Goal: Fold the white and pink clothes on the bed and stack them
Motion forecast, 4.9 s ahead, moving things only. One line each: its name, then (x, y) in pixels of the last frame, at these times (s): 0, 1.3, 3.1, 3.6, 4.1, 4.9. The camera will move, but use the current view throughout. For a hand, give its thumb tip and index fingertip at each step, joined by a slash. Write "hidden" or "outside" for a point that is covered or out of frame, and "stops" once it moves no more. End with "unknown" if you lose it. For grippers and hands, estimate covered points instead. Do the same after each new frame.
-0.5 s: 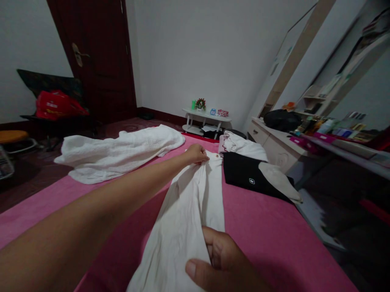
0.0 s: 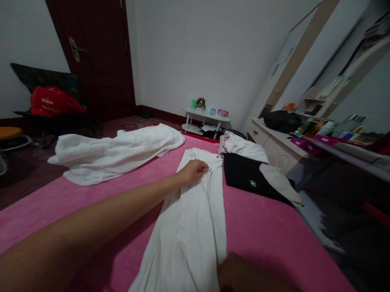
white trousers: (190, 223) (190, 231) (200, 185) (204, 187) (199, 184) (192, 212)
left hand: (201, 174)/(209, 170) (203, 183)/(202, 173) (189, 162)/(187, 160) (196, 169)/(196, 164) (204, 193)/(204, 175) (173, 270)/(184, 254)
right hand: outside (209, 166)/(208, 157) (219, 170)/(222, 165) (218, 173)/(219, 164) (200, 189)/(201, 173) (204, 266)/(203, 258)

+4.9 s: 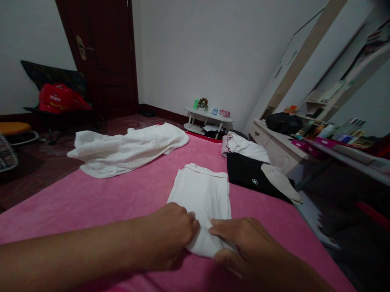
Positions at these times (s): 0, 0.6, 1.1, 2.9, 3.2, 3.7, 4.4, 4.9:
white trousers: (201, 203) (196, 211) (198, 212) (198, 217) (198, 218) (197, 215) (201, 201) (201, 169)
left hand: (187, 250)/(195, 238) (191, 169)/(194, 168) (187, 164)/(185, 165) (203, 184)/(211, 177) (202, 181)/(208, 174) (194, 166)/(196, 161) (198, 161)/(194, 160) (177, 172)/(181, 173)
right hand: (215, 246)/(213, 241) (210, 169)/(207, 170) (223, 179)/(224, 168) (205, 181)/(201, 168) (206, 179)/(204, 168) (219, 172)/(218, 165) (221, 164)/(222, 165) (221, 188)/(215, 185)

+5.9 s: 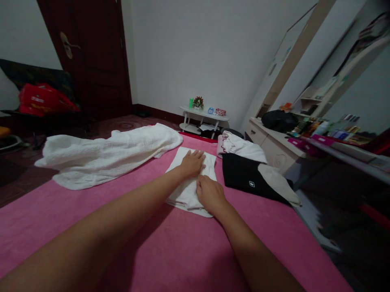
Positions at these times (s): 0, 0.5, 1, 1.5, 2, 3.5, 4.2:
white trousers: (190, 183) (192, 186) (191, 186) (189, 185) (191, 189) (198, 177) (249, 163)
left hand: (205, 165)/(207, 156) (202, 169)/(205, 157) (201, 179)/(201, 164) (198, 194)/(198, 176) (180, 184)/(182, 178) (201, 210)/(210, 208) (195, 195)/(205, 198)
right hand: (200, 185)/(197, 184) (196, 153)/(198, 150) (196, 165)/(200, 158) (199, 181)/(205, 171) (208, 185)/(212, 178) (198, 178)/(201, 167) (270, 174)/(269, 172)

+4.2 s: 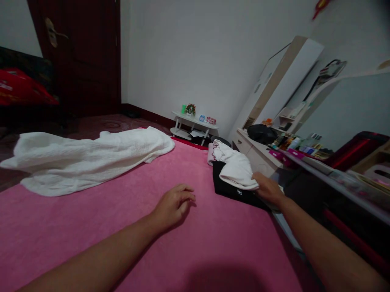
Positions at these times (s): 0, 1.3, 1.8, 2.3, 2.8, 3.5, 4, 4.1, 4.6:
white trousers: (238, 171) (245, 178) (249, 179) (256, 193) stops
white textured shirt: (88, 160) (88, 160) (88, 160) (88, 160) (88, 160) (83, 158) (85, 158) (86, 157) (145, 194)
left hand: (187, 202)/(197, 205) (187, 207)/(198, 210) (187, 208)/(198, 210) (187, 209)/(197, 211) (183, 206)/(194, 209) (121, 159)/(125, 147) (117, 163)/(118, 160) (119, 161)/(121, 159) (196, 226)/(197, 218)
right hand: (255, 182)/(254, 180) (242, 196)/(240, 193) (232, 169)/(228, 163) (228, 176)/(229, 169) (194, 195)/(196, 175) (187, 194)/(184, 188) (186, 194)/(183, 188) (186, 195)/(184, 188) (196, 185)/(191, 186)

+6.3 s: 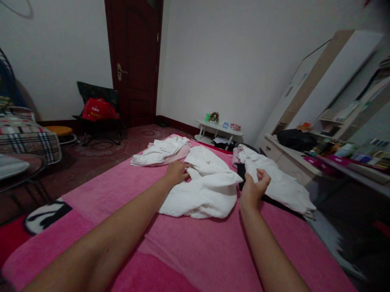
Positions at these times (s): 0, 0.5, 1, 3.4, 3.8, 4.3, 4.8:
white textured shirt: (204, 184) (200, 186) (220, 181) (208, 189) (205, 187) (233, 169) (206, 180)
left hand: (189, 174)/(191, 169) (203, 166)/(208, 167) (214, 191)/(212, 176) (180, 138)/(178, 142) (179, 137)/(178, 141) (185, 119)/(178, 129) (205, 102)/(203, 100)
right hand: (248, 173)/(256, 169) (203, 182)/(216, 164) (259, 168)/(261, 167) (284, 164)/(289, 161) (218, 208)/(215, 187) unknown

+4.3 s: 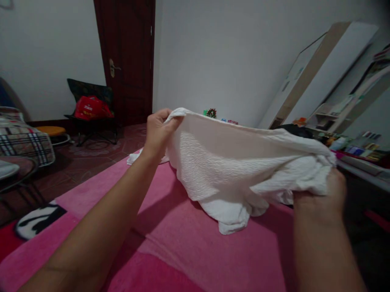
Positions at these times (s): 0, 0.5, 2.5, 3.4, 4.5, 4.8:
white textured shirt: (232, 166) (204, 179) (198, 214) (196, 214) (197, 200) (196, 201)
left hand: (181, 116)/(175, 126) (202, 99)/(200, 96) (203, 196)/(205, 182) (203, 194)/(207, 184) (194, 147)/(193, 143) unknown

